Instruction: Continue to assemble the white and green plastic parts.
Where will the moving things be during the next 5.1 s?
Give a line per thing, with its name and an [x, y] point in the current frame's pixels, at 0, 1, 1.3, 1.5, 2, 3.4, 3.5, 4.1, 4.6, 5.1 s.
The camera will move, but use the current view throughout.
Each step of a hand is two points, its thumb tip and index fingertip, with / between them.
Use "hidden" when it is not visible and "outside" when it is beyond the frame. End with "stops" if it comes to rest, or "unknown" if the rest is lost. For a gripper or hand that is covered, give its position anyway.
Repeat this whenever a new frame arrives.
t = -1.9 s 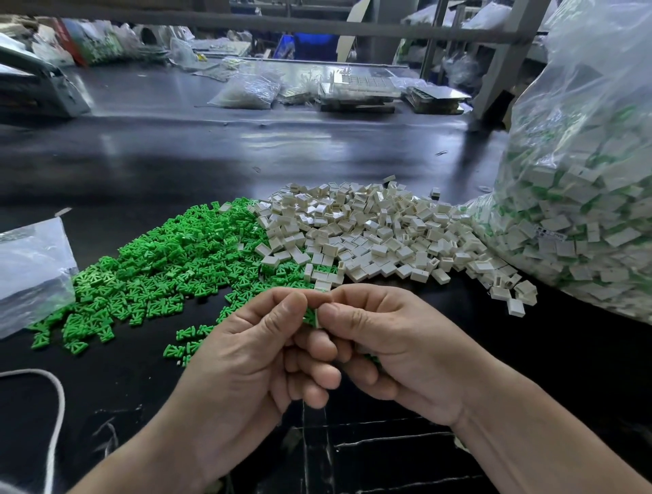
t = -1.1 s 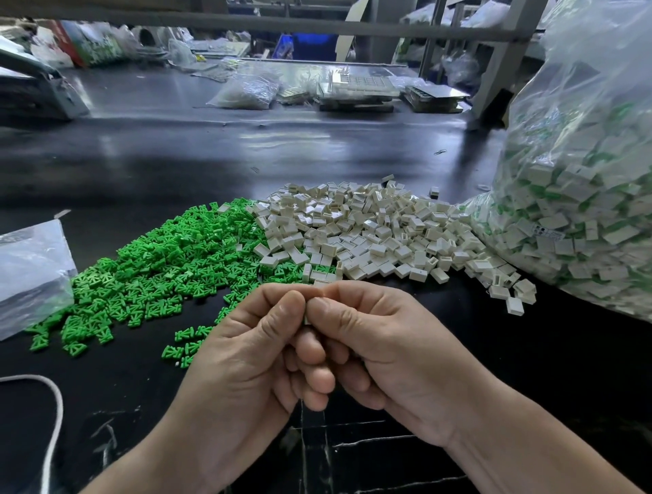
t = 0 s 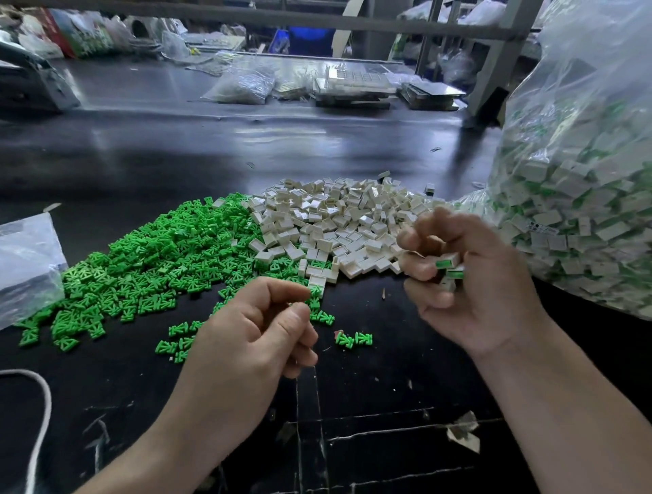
handful of assembled white and green parts: [448, 273] hidden hidden hidden hidden hidden hidden hidden [383, 316] hidden
white plastic housing: hidden hidden [342, 293] [337, 299] [329, 304] [309, 311] [307, 306] [338, 290] [361, 278] hidden
green plastic clip: [344, 339] [316, 313] [307, 304] [309, 305] [315, 305] hidden hidden hidden [351, 277] hidden
left hand: [302, 311]/[315, 303] [319, 337]/[337, 323] [298, 304]/[313, 299] [312, 312]/[317, 293] [309, 314]/[313, 298] [311, 315]/[323, 296] [312, 308]/[324, 289] [309, 299]/[317, 290] [291, 303]/[308, 295] [311, 323]/[321, 311]
right hand: [418, 224]/[423, 230] [370, 265]/[370, 271] [337, 281]/[332, 291] [338, 300]/[329, 290] [330, 304]/[329, 307] [312, 306]/[304, 314] [311, 302]/[298, 310] [301, 297]/[285, 313] [352, 276]/[351, 283] [422, 237]/[418, 249]

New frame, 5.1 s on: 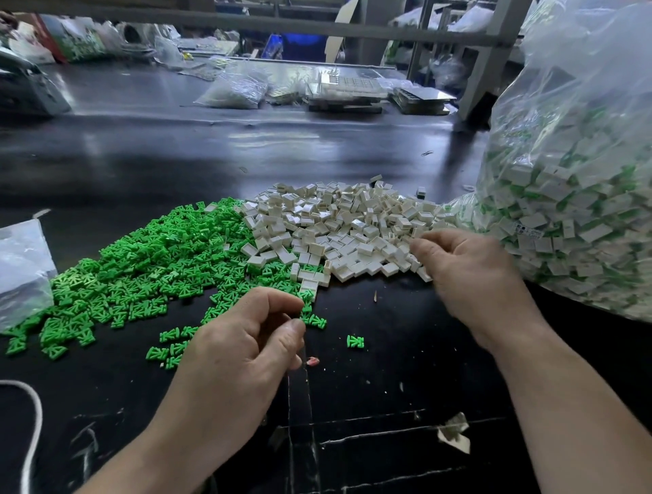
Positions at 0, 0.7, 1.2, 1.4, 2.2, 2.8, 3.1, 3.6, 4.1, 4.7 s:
handful of assembled white and green parts: hidden hidden hidden hidden [360, 325] [356, 333] [343, 338] [344, 339] [351, 358] [348, 356]
white plastic housing: hidden hidden hidden hidden [322, 301] [319, 297] [311, 300] [304, 304] hidden hidden
green plastic clip: [356, 341] [342, 361] [334, 372] hidden hidden [308, 308] [299, 308] [300, 303] hidden hidden
left hand: [301, 327]/[311, 315] [349, 387]/[361, 365] [327, 379]/[348, 357] [327, 375]/[350, 362] [295, 310]/[304, 302] [304, 319]/[310, 303] [297, 319]/[304, 305] [311, 317]/[305, 297] [302, 334]/[313, 310] [301, 332]/[309, 305]
right hand: [412, 241]/[408, 252] [401, 281]/[408, 281] [401, 277]/[416, 262] [399, 276]/[401, 261] [320, 293]/[314, 299] [316, 309]/[311, 311] [306, 303]/[298, 317] [305, 304]/[295, 316] [301, 325]/[293, 337] [300, 315]/[273, 322]

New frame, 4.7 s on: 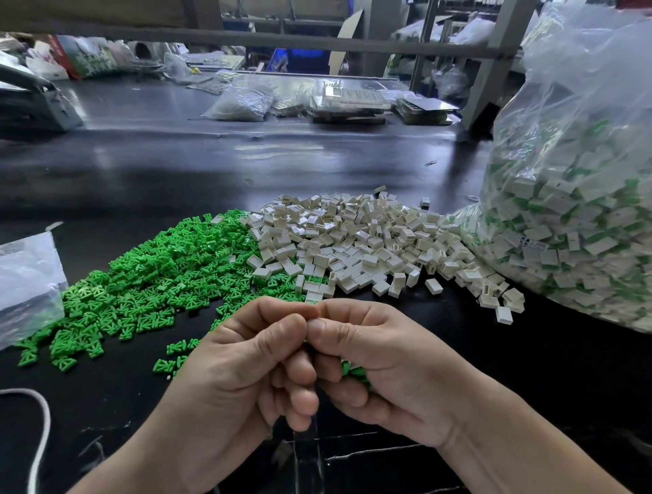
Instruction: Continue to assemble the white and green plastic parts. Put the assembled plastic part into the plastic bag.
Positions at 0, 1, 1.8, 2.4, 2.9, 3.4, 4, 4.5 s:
left hand: [307, 349]/[315, 320] [303, 328]/[306, 318] unknown
right hand: [306, 329]/[278, 336] [304, 316]/[314, 340] unknown

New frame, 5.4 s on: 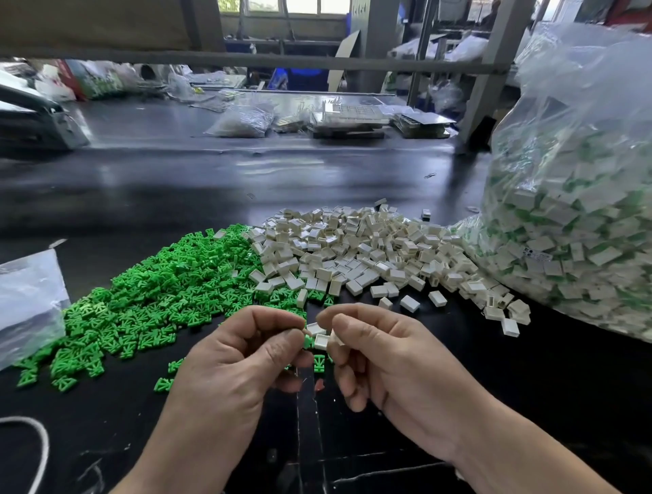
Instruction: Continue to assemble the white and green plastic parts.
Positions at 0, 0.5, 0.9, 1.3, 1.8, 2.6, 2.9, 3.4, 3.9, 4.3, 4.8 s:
white plastic housing: [336, 336] [336, 336] [324, 341] [320, 334] [317, 345] [319, 342] [318, 343] [316, 348] [315, 355] hidden hidden
left hand: [302, 341]/[303, 326] [309, 350]/[307, 327] [294, 338]/[303, 331] [288, 333]/[298, 326] [295, 341]/[307, 331] [300, 345]/[309, 340] [314, 341]/[311, 344] [319, 354]/[342, 342] [314, 340]/[341, 328] [321, 354]/[334, 340] [321, 352]/[321, 344]
right hand: [333, 327]/[311, 331] [330, 321]/[332, 333] [314, 357]/[304, 334] [320, 334]/[317, 349] [320, 343]/[304, 327] [324, 346]/[313, 355] [320, 342]/[310, 355] [318, 353]/[311, 372] [315, 345]/[313, 381] [313, 350]/[303, 379] [316, 338]/[325, 380]

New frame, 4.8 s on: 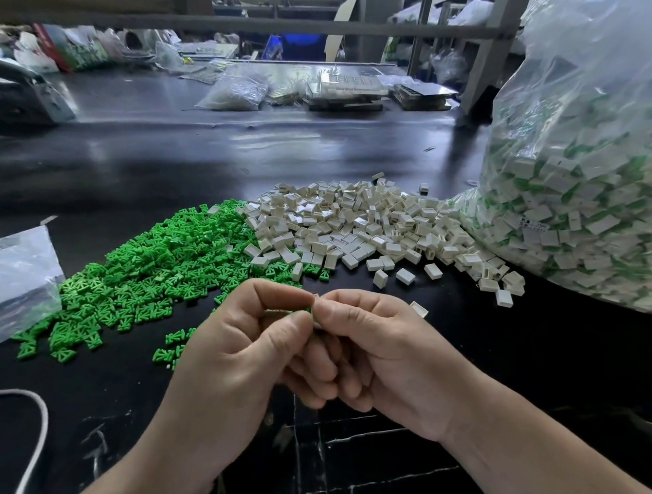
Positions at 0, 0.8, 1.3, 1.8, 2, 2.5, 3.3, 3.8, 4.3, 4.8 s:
white plastic housing: hidden [386, 330] [367, 323] [345, 314] [341, 313] [334, 316] [322, 317] [315, 312] [313, 313] [314, 339]
green plastic clip: hidden [315, 334] [309, 324] [302, 312] [298, 306] [299, 303] [296, 314] [305, 308] [301, 311] [310, 338]
left hand: [314, 320]/[314, 312] [323, 350]/[315, 314] [317, 362]/[306, 354] [304, 322]/[323, 307] [299, 310]/[308, 301] [305, 312]/[304, 288] [288, 317]/[291, 317] [293, 316]/[297, 313] [300, 314]/[307, 329] [312, 329]/[312, 350]
right hand: [309, 306]/[319, 346] [361, 333]/[378, 307] [352, 317]/[375, 312] [346, 319]/[330, 312] [333, 324]/[327, 318] [329, 303]/[339, 316] [325, 315]/[332, 313] [318, 310]/[319, 318] [315, 307]/[315, 336] [313, 333]/[325, 359]

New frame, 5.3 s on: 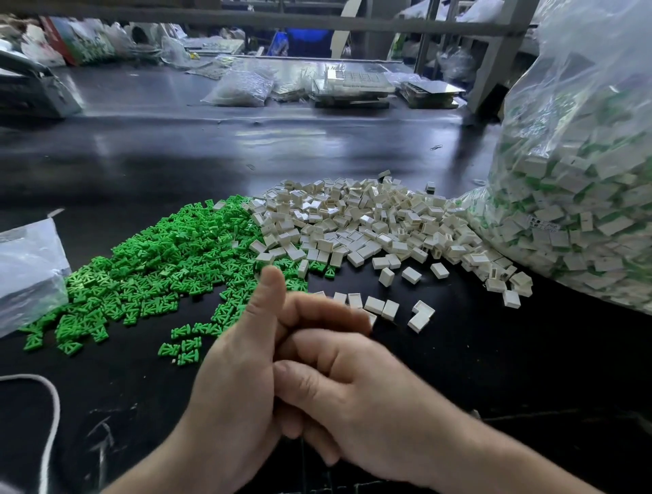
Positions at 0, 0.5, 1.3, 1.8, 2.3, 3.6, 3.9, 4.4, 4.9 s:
white plastic housing: hidden hidden [370, 356] [368, 362] [375, 340] hidden hidden hidden hidden
white plastic housing: hidden hidden [333, 314] [327, 320] [358, 306] hidden hidden hidden hidden
green plastic clip: hidden hidden [324, 313] [316, 318] [346, 305] hidden hidden hidden hidden
white plastic housing: hidden hidden hidden hidden hidden [343, 320] [345, 311] [349, 312] [324, 328]
green plastic clip: hidden hidden hidden hidden hidden [329, 359] [321, 341] [326, 355] [319, 311]
left hand: [272, 270]/[347, 322] [253, 264]/[329, 341] [326, 330]/[323, 307] [318, 331]/[313, 322] [320, 324]/[325, 311] [327, 369]/[312, 363] [324, 359]/[327, 330] [322, 368]/[320, 361] [309, 314]/[320, 309]
right hand: [265, 363]/[274, 400] [257, 364]/[268, 405] [326, 301]/[330, 329] [319, 307]/[329, 338] [348, 301]/[352, 311] [343, 323]/[337, 317] [334, 323]/[327, 310] [333, 322]/[326, 306] [319, 331]/[316, 343]

